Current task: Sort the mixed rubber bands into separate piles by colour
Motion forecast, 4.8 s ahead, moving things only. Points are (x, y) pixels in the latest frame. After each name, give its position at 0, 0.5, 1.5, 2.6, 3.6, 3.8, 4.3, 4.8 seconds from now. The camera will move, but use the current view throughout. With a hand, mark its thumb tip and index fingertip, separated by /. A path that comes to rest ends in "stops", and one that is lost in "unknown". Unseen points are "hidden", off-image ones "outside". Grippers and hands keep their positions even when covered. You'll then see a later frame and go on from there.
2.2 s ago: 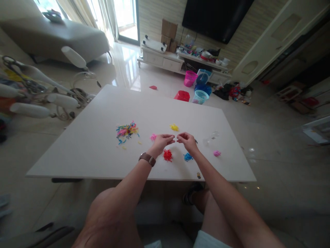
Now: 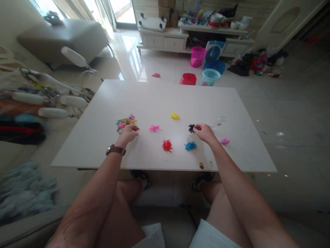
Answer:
left hand: (137, 134)/(139, 131) (130, 131)/(130, 130) (123, 142)/(123, 140) (159, 128)/(155, 128) (152, 125)/(148, 125) (152, 124)/(149, 124) (163, 124)/(160, 123) (162, 124)/(160, 124)
right hand: (194, 129)/(193, 130) (193, 131)/(192, 132) (188, 132)/(187, 132) (165, 133)/(166, 128) (159, 126)/(160, 126) (157, 124)/(159, 125) (166, 123)/(168, 124) (178, 112)/(179, 114)

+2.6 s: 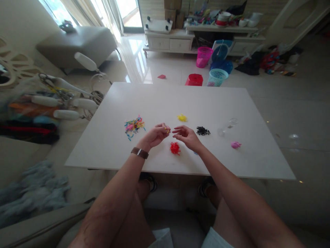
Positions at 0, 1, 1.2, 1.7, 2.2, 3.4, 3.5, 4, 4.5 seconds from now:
left hand: (168, 131)/(164, 131) (160, 128)/(156, 128) (161, 127)/(157, 127) (172, 127)/(168, 125) (170, 126)/(168, 127) (179, 126)/(179, 125) (180, 123)/(180, 122) (165, 117)/(165, 115) (137, 127)/(138, 125)
right hand: (174, 136)/(174, 131) (167, 129)/(168, 129) (165, 127)/(166, 128) (174, 126)/(176, 126) (186, 114)/(186, 116) (191, 133)/(191, 132) (192, 133)/(191, 132) (194, 135)/(192, 135) (190, 138)/(188, 138)

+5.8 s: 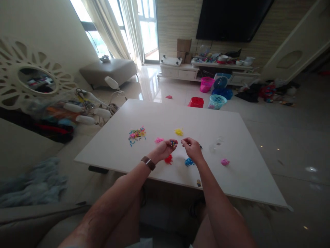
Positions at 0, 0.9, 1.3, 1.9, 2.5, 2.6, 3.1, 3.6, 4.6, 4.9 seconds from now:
small bunch of mostly blue and black rubber bands: (173, 143) (168, 140) (164, 140) (170, 144) (173, 144) (173, 144) hidden hidden (178, 150) hidden
left hand: (172, 146)/(174, 141) (167, 141)/(169, 136) (163, 138)/(165, 135) (171, 139)/(174, 138) (174, 143)/(175, 140) (174, 142)/(175, 140) (176, 143)/(175, 141) (180, 146)/(179, 144) (178, 147)/(182, 149) (180, 151)/(184, 149)
right hand: (182, 141)/(181, 143) (177, 137)/(179, 137) (168, 152)/(168, 153) (171, 142)/(170, 141) (176, 139)/(177, 140) (177, 138)/(178, 139) (192, 156)/(190, 155) (181, 145)/(180, 146) (190, 155)/(189, 156) (182, 153)/(182, 153)

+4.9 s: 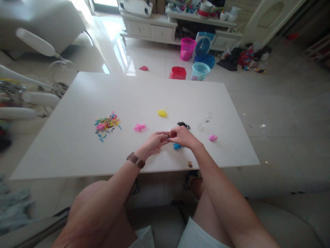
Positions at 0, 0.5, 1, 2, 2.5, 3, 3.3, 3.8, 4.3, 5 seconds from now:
left hand: (168, 136)/(171, 134) (165, 133)/(167, 132) (170, 132)/(169, 133) (179, 125)/(181, 122) (180, 123)/(184, 121) (191, 124)/(189, 124) (166, 115)/(165, 113) (143, 114)/(143, 112) (106, 127)/(102, 124) (97, 122)/(95, 122)
right hand: (169, 139)/(170, 139) (181, 140)/(178, 141) (172, 133)/(170, 130) (195, 122)/(194, 122) (194, 123)/(193, 123) (192, 124)/(191, 123) (191, 124)/(191, 123) (191, 126)/(190, 126) (187, 128)/(185, 128) (185, 129)/(184, 130)

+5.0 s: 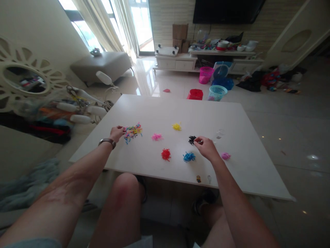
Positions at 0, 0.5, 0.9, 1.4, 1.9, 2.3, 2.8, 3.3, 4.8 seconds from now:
small bunch of mostly yellow and pink rubber bands: hidden hidden hidden hidden hidden hidden (149, 130) (177, 142) (171, 137)
left hand: (126, 129)/(125, 129) (126, 130)/(126, 127) (127, 131)/(125, 128) (128, 130)/(125, 130) (136, 133)/(136, 132) (130, 129)/(129, 129) (150, 130)/(149, 129) (177, 142)/(176, 142) (171, 139)/(173, 135)
right hand: (195, 142)/(194, 143) (194, 144)/(193, 145) (193, 145)/(192, 145) (192, 146)/(191, 146) (191, 147)/(190, 148) (190, 148)/(189, 149) (186, 146)/(185, 148) (177, 142)/(178, 141) (173, 137)/(171, 137)

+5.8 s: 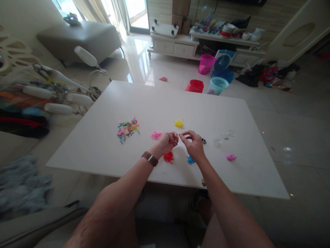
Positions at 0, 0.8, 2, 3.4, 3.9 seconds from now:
small bunch of mostly yellow and pink rubber bands: (175, 140) hidden (163, 137) hidden (165, 133)
left hand: (174, 141)/(175, 136) (175, 127)/(173, 127) (168, 136)/(171, 130) (167, 126)/(167, 129) (166, 128)/(167, 126)
right hand: (181, 135)/(180, 136) (188, 133)/(189, 132) (170, 133)/(169, 133) (165, 136)/(163, 137) (181, 128)/(184, 128)

